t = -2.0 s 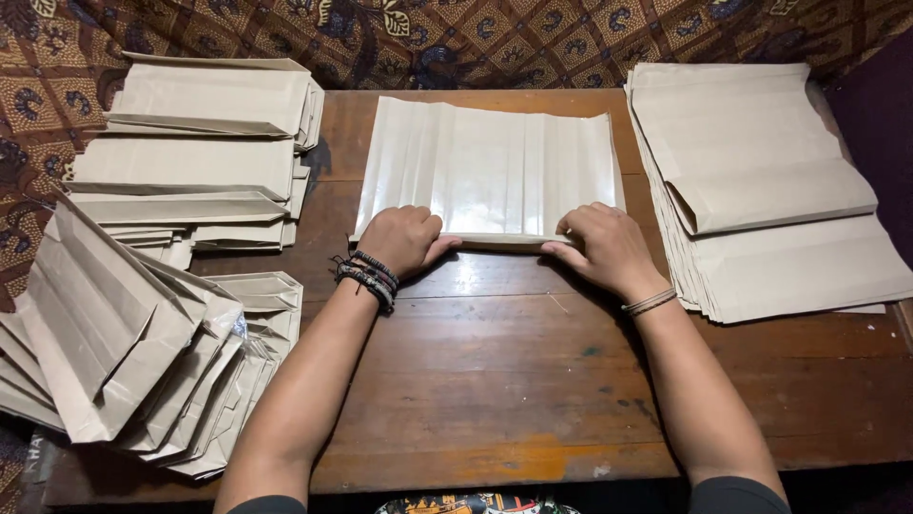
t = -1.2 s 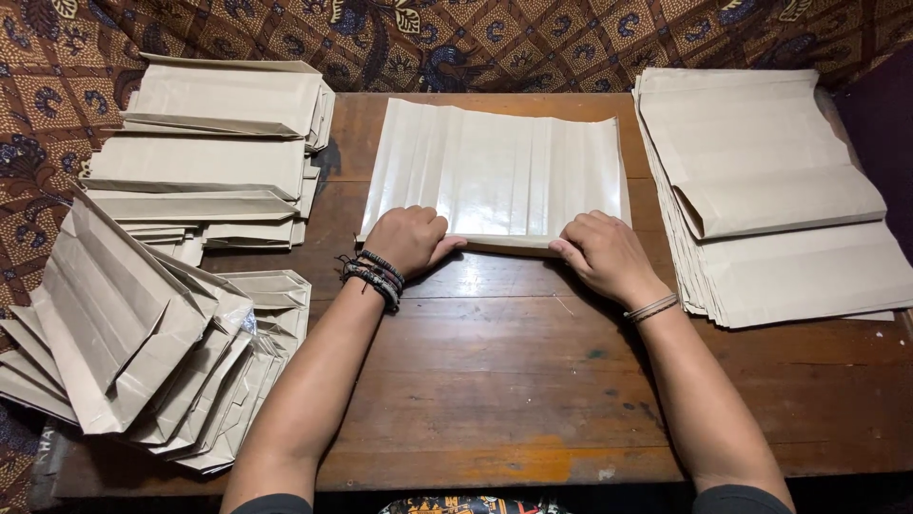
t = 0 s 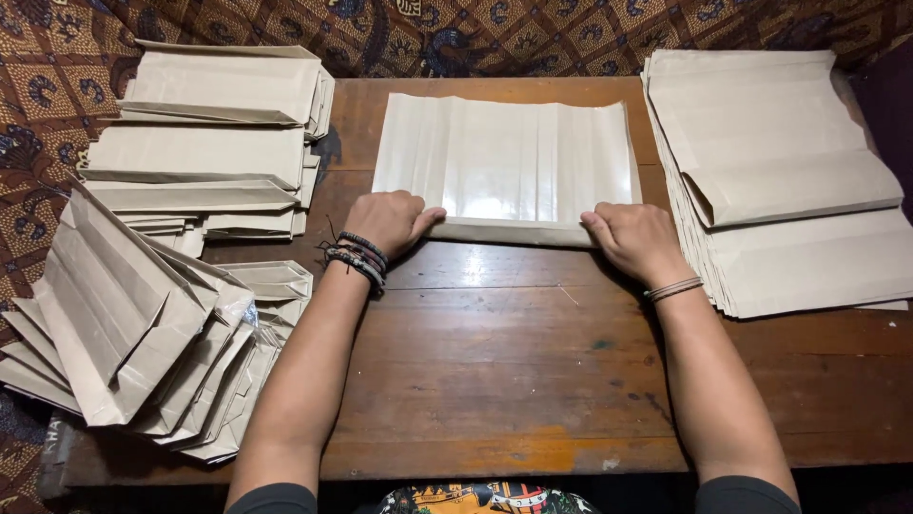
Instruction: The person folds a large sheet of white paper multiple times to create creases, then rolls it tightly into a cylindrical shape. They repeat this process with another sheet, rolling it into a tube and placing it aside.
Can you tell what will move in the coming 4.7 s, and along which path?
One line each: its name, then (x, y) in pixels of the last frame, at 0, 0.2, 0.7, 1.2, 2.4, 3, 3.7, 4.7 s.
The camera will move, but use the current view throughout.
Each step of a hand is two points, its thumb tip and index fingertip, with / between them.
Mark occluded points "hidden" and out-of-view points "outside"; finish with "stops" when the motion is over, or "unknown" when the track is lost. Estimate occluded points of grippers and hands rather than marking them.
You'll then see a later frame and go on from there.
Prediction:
glossy off-white paper sheet: (505, 170) (507, 169) (506, 168) (500, 169) (503, 178) (508, 190) (510, 189) (514, 194)
left hand: (440, 211)/(409, 222) (434, 205)/(405, 220) (481, 232)/(466, 226) (478, 229)/(471, 225) (494, 242)/(472, 229) (487, 262)/(461, 239) (471, 258)/(443, 232) (491, 259)/(470, 236)
right hand: (586, 215)/(609, 234) (589, 212)/(609, 237) (587, 214)/(611, 241) (541, 246)/(534, 220) (539, 239)/(546, 231) (528, 262)/(558, 249) (542, 255)/(554, 241) (525, 264)/(548, 245)

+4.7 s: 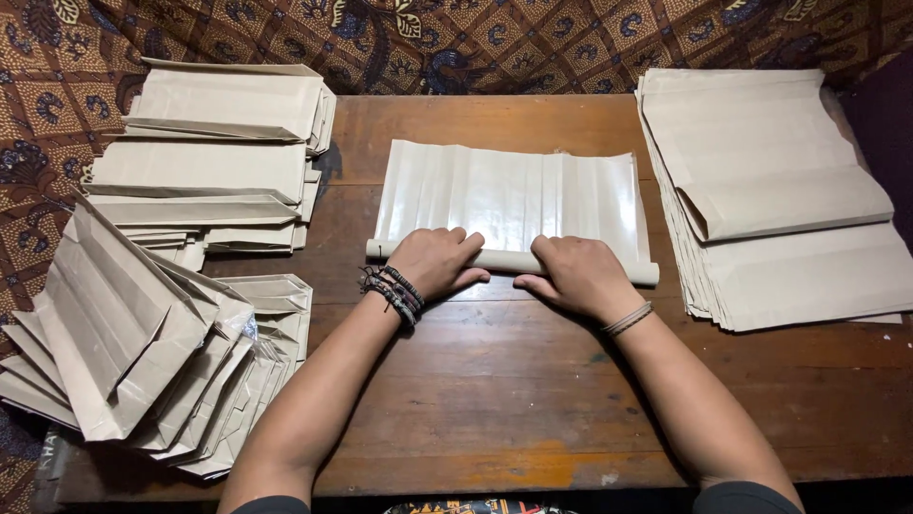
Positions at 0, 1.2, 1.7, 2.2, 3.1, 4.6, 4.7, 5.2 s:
glossy off-white paper sheet: (511, 211) (509, 210) (506, 211) (503, 212) (507, 222) (504, 242) stops
left hand: (488, 274)/(468, 251) (494, 264)/(473, 247) (491, 260)/(477, 246) (491, 258)/(476, 243) (496, 263)/(486, 244) (491, 258)/(484, 243) (491, 254)/(485, 241) (486, 246)/(481, 228)
right hand: (522, 279)/(544, 261) (525, 265)/(544, 244) (526, 262)/(540, 244) (532, 258)/(536, 244) (533, 255)/(537, 247) (529, 259)/(536, 248) (529, 261)/(534, 244) (533, 255)/(536, 233)

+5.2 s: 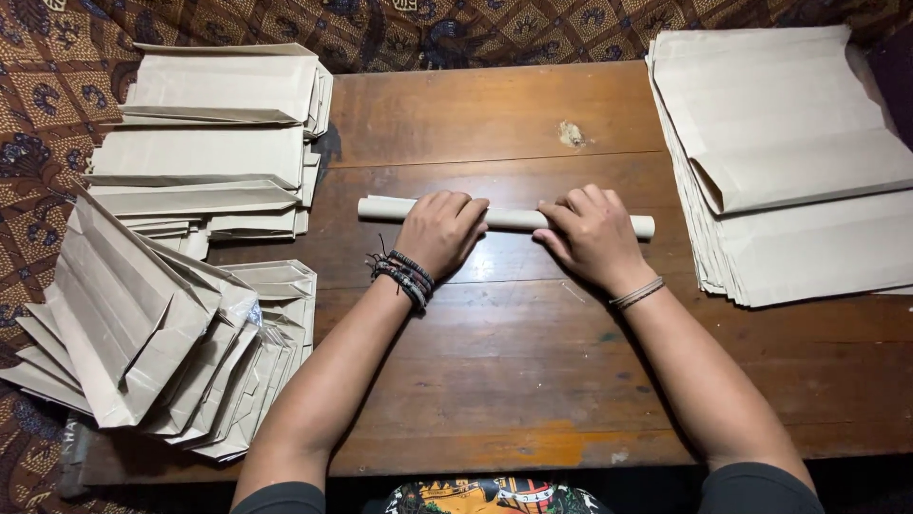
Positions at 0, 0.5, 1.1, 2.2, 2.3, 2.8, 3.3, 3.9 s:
glossy off-white paper sheet: (506, 218) (504, 220) (502, 231) (515, 214) (511, 225) (516, 224) (511, 189) (504, 227)
left hand: (490, 224)/(484, 205) (490, 227)/(486, 203) (485, 243)/(466, 216) (439, 211)/(440, 201) (467, 222)/(467, 215) (461, 238)/(451, 221) (373, 174)/(366, 173) (500, 226)/(482, 216)
right hand: (538, 232)/(541, 210) (545, 227)/(544, 202) (537, 255)/(548, 227) (583, 238)/(591, 225) (571, 249)/(578, 241) (573, 240)/(576, 223) (602, 217)/(611, 203) (565, 240)/(569, 231)

